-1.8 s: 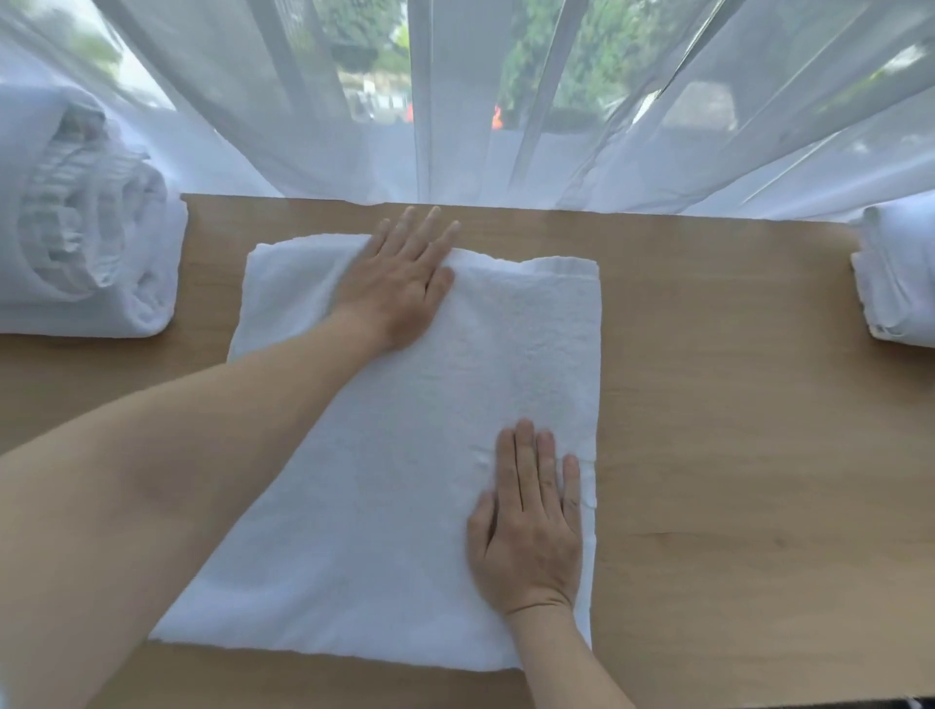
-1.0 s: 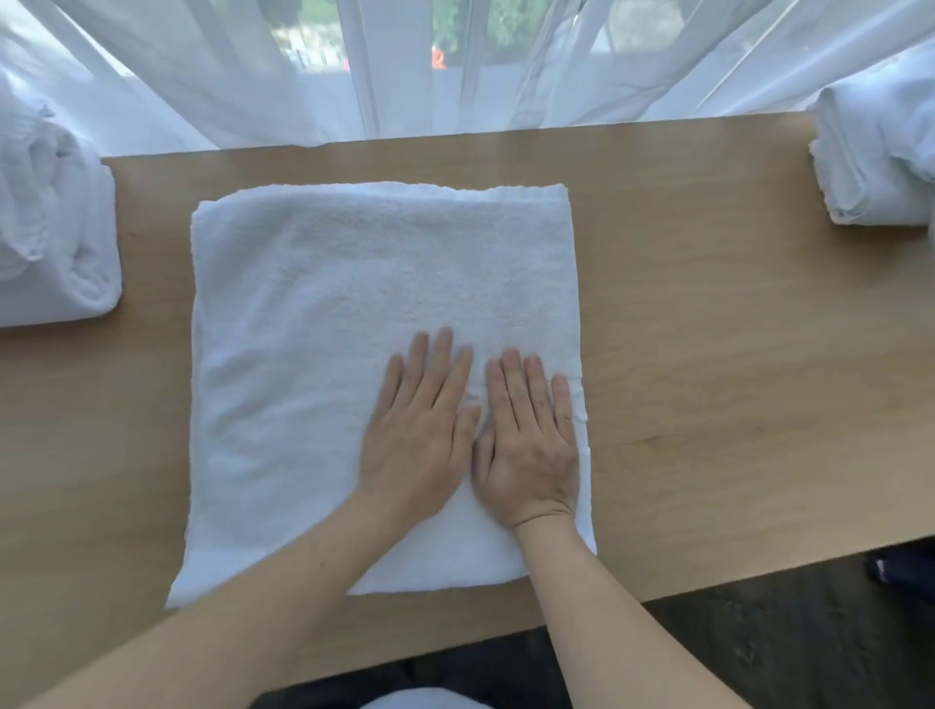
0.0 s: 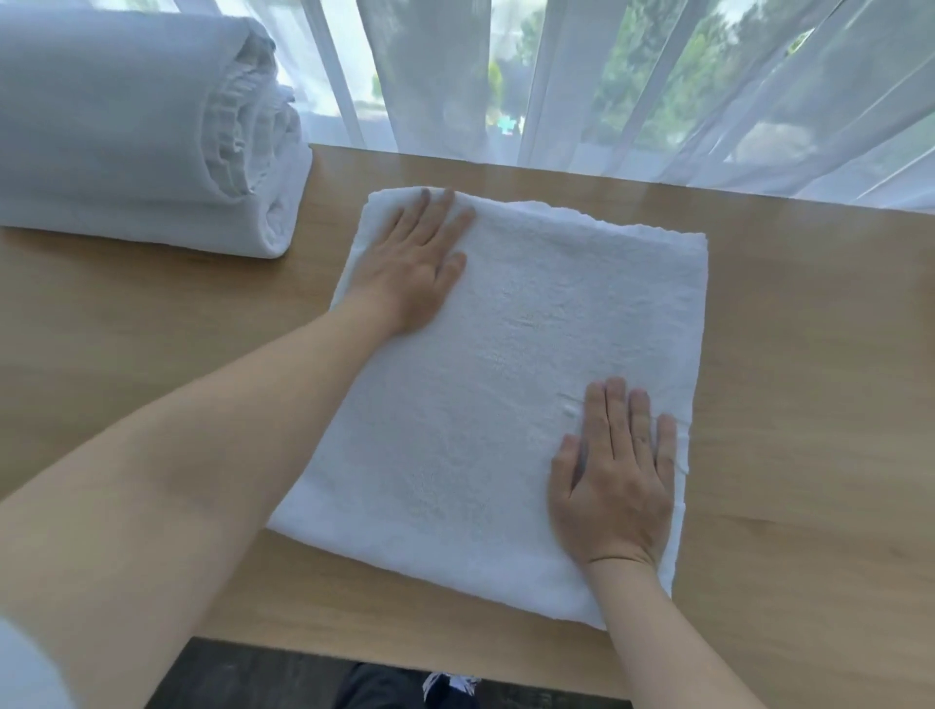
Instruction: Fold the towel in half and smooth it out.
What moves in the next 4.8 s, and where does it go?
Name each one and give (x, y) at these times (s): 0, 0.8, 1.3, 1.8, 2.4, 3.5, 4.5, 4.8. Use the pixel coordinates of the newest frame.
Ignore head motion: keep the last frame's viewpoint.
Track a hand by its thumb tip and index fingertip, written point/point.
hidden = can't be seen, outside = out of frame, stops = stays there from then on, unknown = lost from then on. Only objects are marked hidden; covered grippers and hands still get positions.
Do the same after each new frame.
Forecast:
thick white towel with embossed logo: (511, 395) (511, 395) (511, 395) (511, 395) (511, 395) (496, 380) (538, 371) (538, 371)
left hand: (456, 251)/(461, 204) (432, 242)/(416, 195) (450, 497)/(445, 425) (482, 472)/(482, 404) (449, 494)/(433, 423) (434, 408)/(412, 353) (535, 454)/(532, 373) (535, 454)/(532, 372)
right hand: (582, 435)/(612, 386) (582, 435)/(612, 386) (586, 434)/(612, 386) (595, 436)/(612, 386) (585, 441)/(614, 394) (513, 403)/(533, 343) (687, 267)/(710, 234) (571, 328)/(574, 273)

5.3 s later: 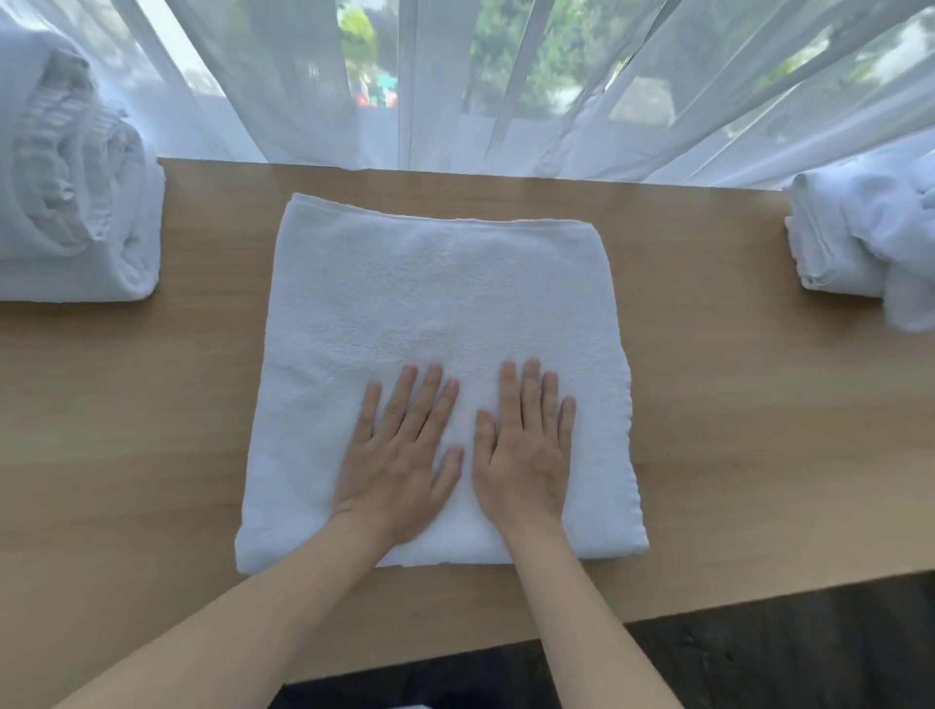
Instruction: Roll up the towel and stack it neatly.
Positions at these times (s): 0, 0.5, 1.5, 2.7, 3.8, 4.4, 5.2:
thick white towel with embossed logo: (441, 373) (441, 373) (441, 373) (441, 376) (457, 293) stops
left hand: (453, 448)/(445, 383) (387, 272)/(379, 220) (401, 547)/(397, 463) (230, 401)/(261, 392) (287, 222)/(291, 236) (325, 213)/(301, 180) (345, 235)/(320, 186)
right hand: (490, 410)/(514, 365) (491, 405)/(517, 357) (479, 446)/(506, 384) (616, 470)/(607, 426) (601, 241)/(593, 258) (597, 229)/(620, 241) (576, 237)/(590, 212)

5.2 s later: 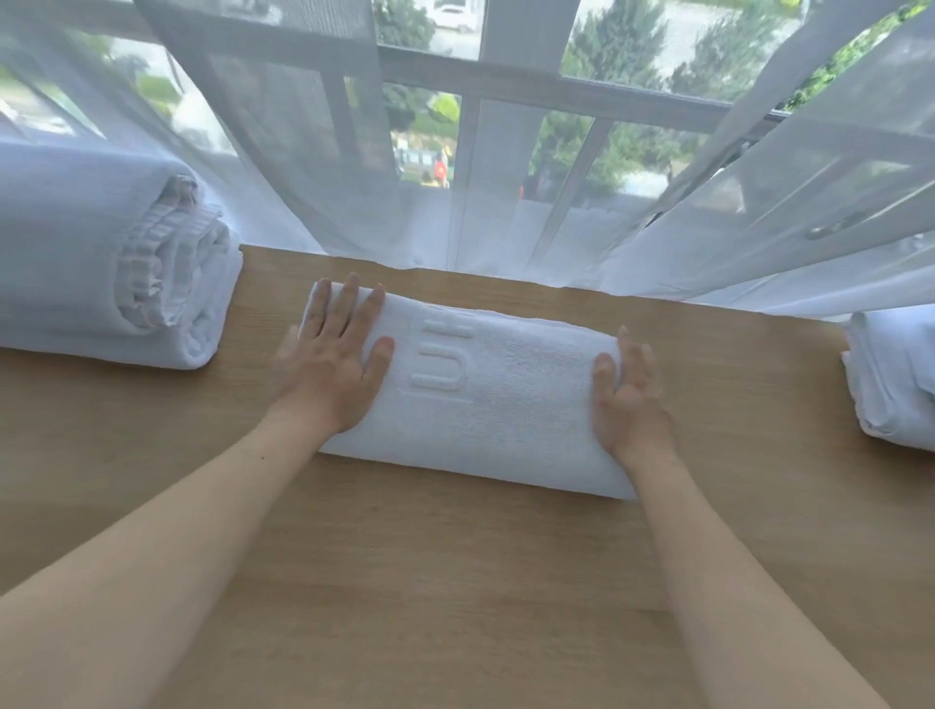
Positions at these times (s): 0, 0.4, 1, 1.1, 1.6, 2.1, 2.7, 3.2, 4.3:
thick white towel with embossed logo: (479, 395) (474, 393) (396, 418) (324, 403) outside outside outside outside outside
left hand: (381, 334)/(367, 286) (345, 306)/(319, 360) (190, 310)/(247, 341) (64, 288)/(163, 325) outside outside outside outside outside
right hand: (605, 356)/(624, 330) (619, 354)/(638, 392) (573, 360)/(557, 386) (541, 341)/(532, 366) (72, 79)/(240, 182) (123, 93)/(218, 181) (142, 82)/(229, 163) (120, 81)/(208, 163) (11, 110)/(106, 95)

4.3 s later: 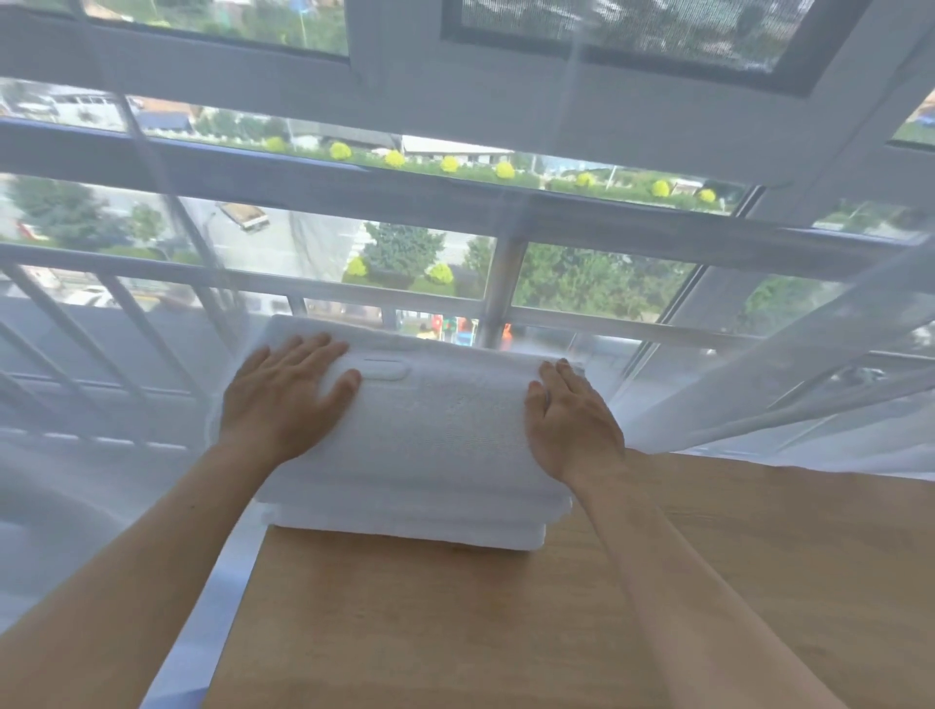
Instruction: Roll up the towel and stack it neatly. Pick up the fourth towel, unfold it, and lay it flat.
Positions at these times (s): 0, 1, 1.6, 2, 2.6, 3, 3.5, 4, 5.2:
left hand: (351, 370)/(343, 340) (445, 376)/(443, 343) (333, 355)/(333, 330) (534, 431)/(523, 390) outside outside outside outside outside
right hand: (538, 384)/(549, 364) (489, 376)/(499, 349) (553, 386)/(564, 364) (610, 425)/(618, 390) outside outside outside outside outside

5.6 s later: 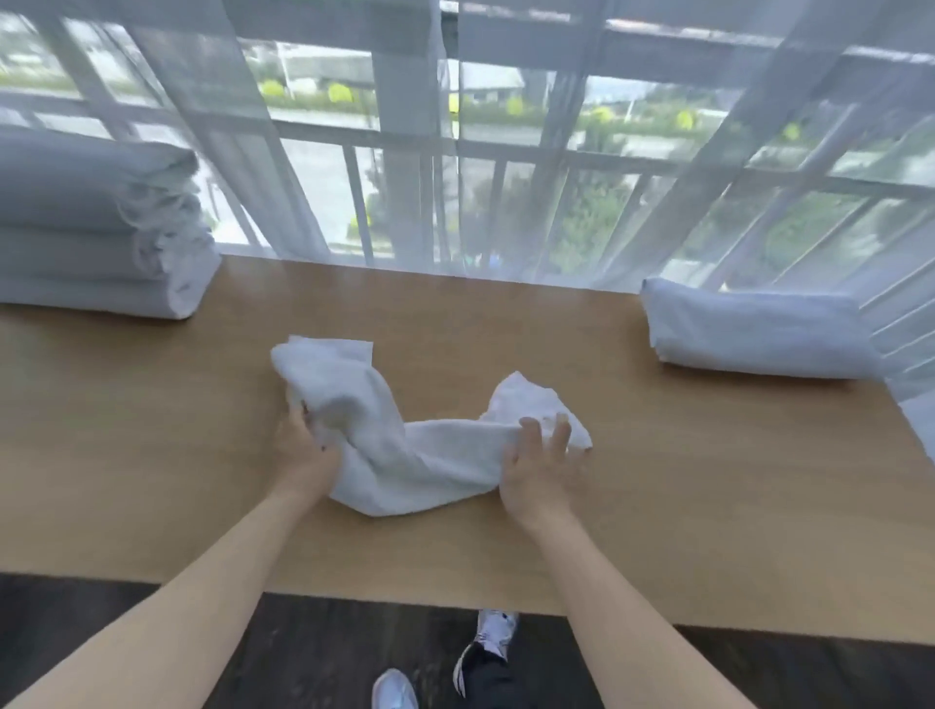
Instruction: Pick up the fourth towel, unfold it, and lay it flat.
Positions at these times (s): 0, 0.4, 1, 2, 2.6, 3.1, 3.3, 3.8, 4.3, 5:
thin white hand towel: (424, 456) (408, 455) (394, 466) (366, 445) (320, 423) (319, 439) (315, 427) (328, 431) (335, 421) (339, 396)
left hand: (332, 432)/(320, 406) (342, 400)/(347, 399) (302, 341)/(298, 340) (219, 373)/(235, 374) (173, 397)/(187, 407) (133, 402)/(145, 412) (133, 399)/(158, 398) (141, 412)/(156, 430) (174, 426)/(180, 411) (334, 494)/(350, 470)
right hand: (521, 442)/(529, 421) (410, 434)/(429, 405) (328, 375)/(335, 371) (245, 357)/(267, 355) (241, 263)/(263, 281) (290, 338)/(294, 334) (285, 305)/(288, 300) (309, 330)/(318, 330) (314, 358)/(330, 342) (379, 355)/(390, 376)

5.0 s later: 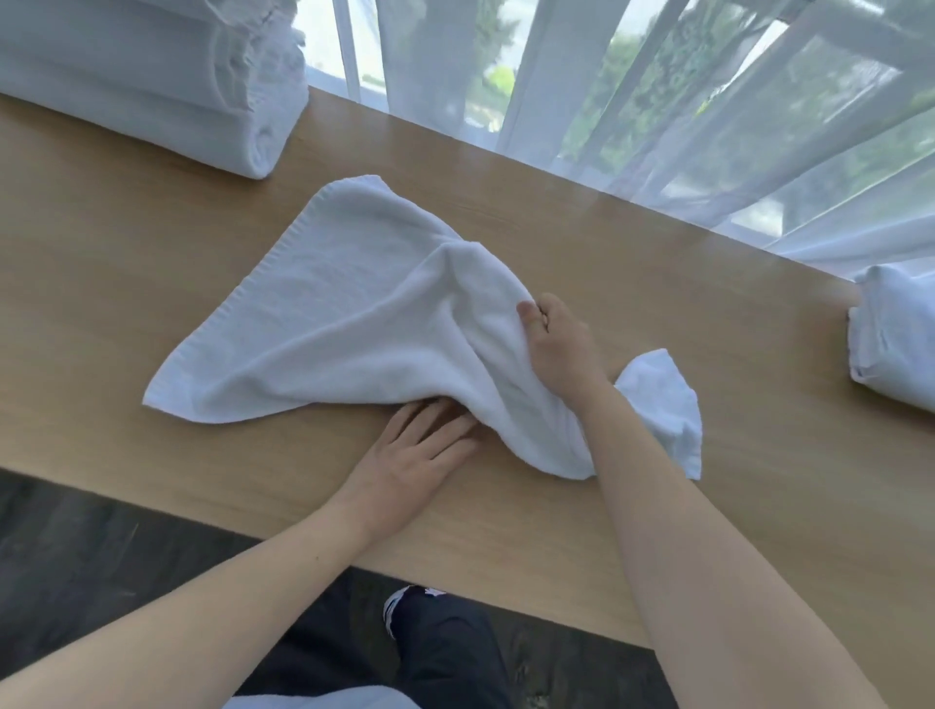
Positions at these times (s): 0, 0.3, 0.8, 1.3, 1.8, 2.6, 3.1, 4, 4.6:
thin white hand towel: (446, 329) (458, 332) (457, 327) (463, 328) (440, 363) (444, 360) (520, 391) (552, 428) (608, 429)
left hand: (441, 463)/(469, 443) (461, 426)/(500, 389) (493, 425)/(481, 421) (493, 363)/(481, 368) (451, 467)/(472, 470) (540, 499)/(509, 467) (646, 528)/(605, 482) (741, 581)/(697, 556) (789, 584)/(770, 587)
right hand: (527, 302)/(539, 335) (514, 313)/(530, 342) (526, 352)/(536, 369) (538, 332)/(540, 350) (567, 241)/(565, 247) (583, 352)/(622, 314) (641, 388)/(653, 332) (776, 363)/(739, 348) (687, 404)/(681, 356)

